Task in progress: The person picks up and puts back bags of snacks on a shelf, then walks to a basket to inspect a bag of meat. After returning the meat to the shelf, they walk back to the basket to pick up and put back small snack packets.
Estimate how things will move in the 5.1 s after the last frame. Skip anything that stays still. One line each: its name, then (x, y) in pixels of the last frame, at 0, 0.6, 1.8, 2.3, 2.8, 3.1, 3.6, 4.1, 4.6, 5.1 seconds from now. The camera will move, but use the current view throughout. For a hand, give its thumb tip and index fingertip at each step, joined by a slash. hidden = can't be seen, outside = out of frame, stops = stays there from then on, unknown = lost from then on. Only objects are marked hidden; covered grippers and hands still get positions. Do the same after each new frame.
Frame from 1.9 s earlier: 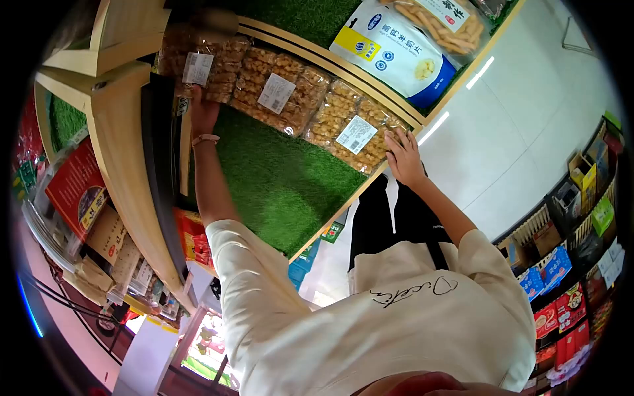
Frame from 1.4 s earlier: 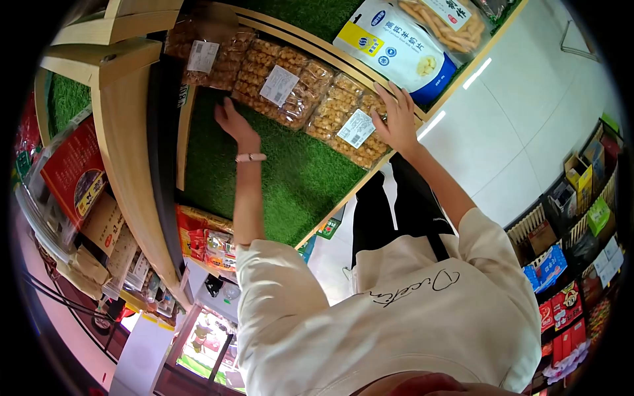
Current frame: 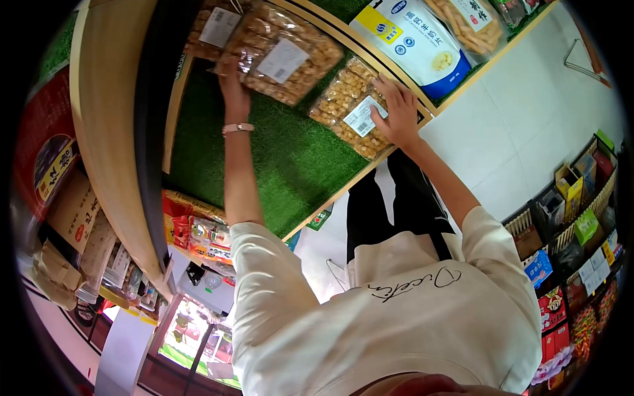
left hand: (234, 60)/(225, 57) (239, 65)/(229, 60) (362, 250)/(360, 237) (459, 180)/(452, 176) (511, 128)/(503, 121) (537, 67)/(532, 67) unknown
right hand: (378, 107)/(378, 84) (377, 106)/(379, 85) (457, 247)/(459, 240) (503, 248)/(496, 240) (560, 198)/(549, 194) (581, 173)/(571, 173) (609, 129)/(604, 128) unknown

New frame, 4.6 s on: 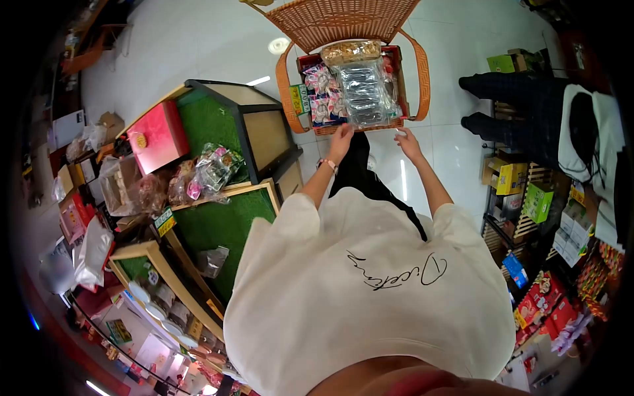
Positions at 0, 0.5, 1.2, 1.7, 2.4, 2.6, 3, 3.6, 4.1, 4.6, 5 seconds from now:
clear bag of dark snack sticks: (364, 94) (361, 89) (357, 80) (332, 126) (339, 337) (345, 347) (340, 351) (306, 359) (337, 373) (346, 380) (330, 380)
left hand: (352, 130)/(350, 125) (354, 95)/(347, 90) (346, 86)/(347, 90) (333, 150)/(322, 144) (355, 339)/(350, 340) (359, 348)/(357, 347) (349, 352)/(348, 351) (317, 359)/(319, 359) (345, 371)/(348, 369) (355, 379)/(356, 378) (337, 380)/(339, 379)
right hand: (396, 132)/(397, 126) (369, 86)/(388, 75) (371, 85)/(381, 62) (367, 117)/(345, 80) (341, 329)/(312, 320) (345, 342)/(323, 335) (336, 350)/(318, 342) (298, 357)/(289, 350) (328, 372)/(322, 369) (341, 379)/(334, 376) (326, 377)/(319, 373)

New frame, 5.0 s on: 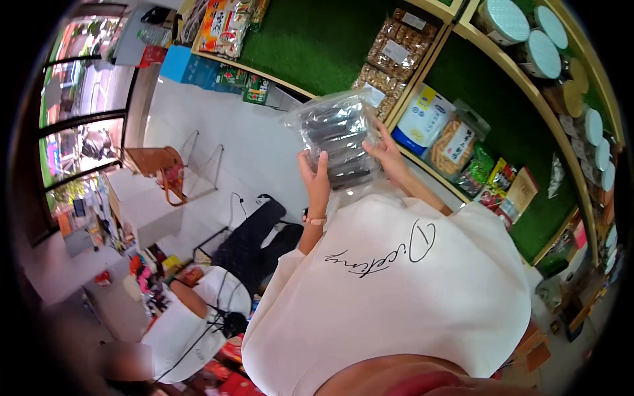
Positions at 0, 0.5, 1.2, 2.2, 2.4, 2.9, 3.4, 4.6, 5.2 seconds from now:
clear bag of dark snack sticks: (338, 139) (311, 69) (339, 58) (340, 74) stops
left hand: (322, 155)/(315, 151) (296, 76)/(293, 77) (330, 54)/(331, 56) (325, 139)/(324, 138) (353, 182)/(353, 179) (398, 231)/(401, 226) (456, 247)/(455, 243) (500, 307)/(499, 303) (510, 317)/(512, 315)
right hand: (366, 144)/(373, 120) (326, 75)/(343, 61) (342, 65)/(361, 57) (345, 253)/(350, 253) (337, 272)/(340, 271) (347, 279)/(351, 278) (395, 305)/(396, 303) (459, 332)/(458, 331) (489, 335)/(489, 335)

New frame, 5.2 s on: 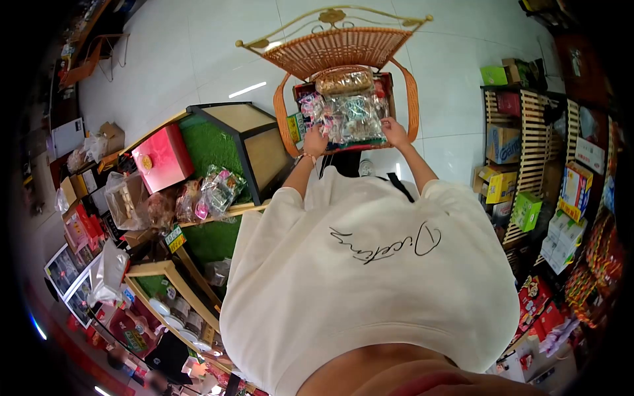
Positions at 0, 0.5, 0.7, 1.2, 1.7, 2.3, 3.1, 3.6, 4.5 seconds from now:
clear pack of golden pastry squares: (344, 81) (341, 83) (340, 84) (333, 99) (335, 172) (345, 249) (356, 341) (360, 351) (330, 365)
left hand: (326, 137)/(320, 126) (325, 92)/(319, 73) (323, 93)/(318, 77) (304, 119)/(283, 91) (328, 216)/(320, 202) (353, 295)/(343, 284) (368, 359)/(362, 355) (372, 362)/(370, 358) (339, 374)/(338, 369)
right hand: (383, 130)/(383, 122) (360, 83)/(356, 65) (362, 86)/(356, 69) (365, 98)/(375, 45) (381, 153)/(358, 134) (353, 234)/(338, 217) (346, 345)/(343, 337) (347, 360)/(345, 355) (321, 373)/(318, 368)

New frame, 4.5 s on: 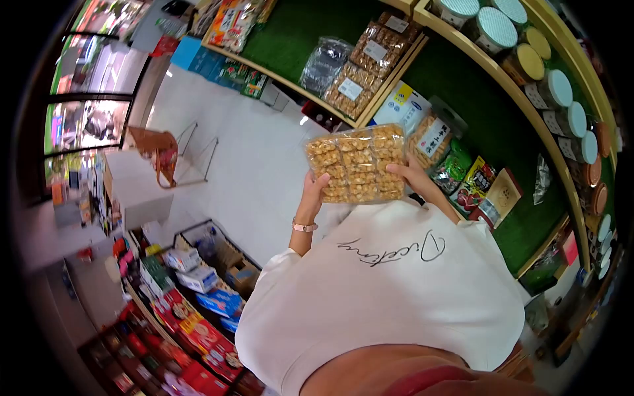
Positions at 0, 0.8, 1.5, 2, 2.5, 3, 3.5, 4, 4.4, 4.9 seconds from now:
clear pack of golden pastry squares: (353, 90) (355, 89) (359, 70) (370, 65) stops
clear pack of golden pastry squares: (358, 164) (346, 121) (339, 116) (345, 89) (351, 88) (350, 90) (340, 84) (348, 92) stops
left hand: (325, 173)/(326, 163) (356, 80)/(345, 72) (353, 55)/(356, 52) (336, 62)/(336, 61) (336, 81)/(341, 66) (352, 82)/(364, 73) (328, 79)/(334, 61) (333, 90)/(338, 78) (342, 85)/(344, 78) (324, 94)/(315, 77)
right hand: (389, 166)/(386, 148) (352, 124)/(369, 126) (347, 119)/(362, 119) (352, 89)/(365, 93) (356, 97)/(381, 96) (365, 109)/(368, 110) (353, 93)/(360, 87) (363, 102)/(376, 103) (386, 74)/(395, 79) (370, 188)/(376, 187)

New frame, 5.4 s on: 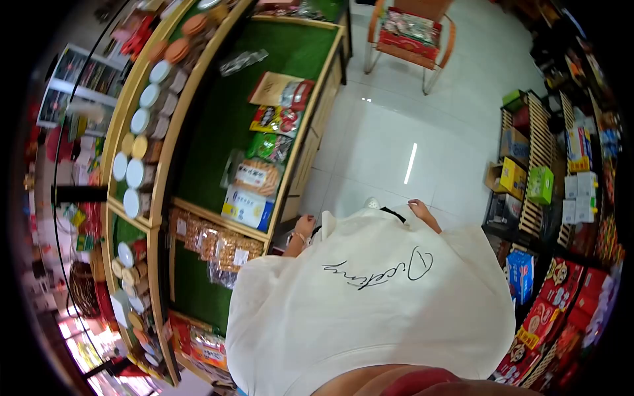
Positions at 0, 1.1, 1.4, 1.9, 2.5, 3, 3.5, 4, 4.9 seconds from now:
clear green-trimmed bag of dried meat: (420, 30) (420, 30) (420, 30) (420, 30) (418, 28) (419, 31) (418, 11) outside (388, 92)
left hand: (313, 219)/(311, 214) (372, 75)/(371, 78) (390, 52)/(388, 55) (385, 41)/(382, 43) (410, 24)/(407, 24) (412, 25)/(412, 29) (410, 7)/(410, 10) outside (405, 104)/(400, 105)
right hand: (407, 204)/(408, 200) (444, 103)/(444, 106) (442, 80)/(444, 79) (450, 57)/(451, 61) (431, 31)/(435, 33) (430, 31)/(430, 35) (431, 11)/(430, 14) outside (383, 68)/(378, 72)

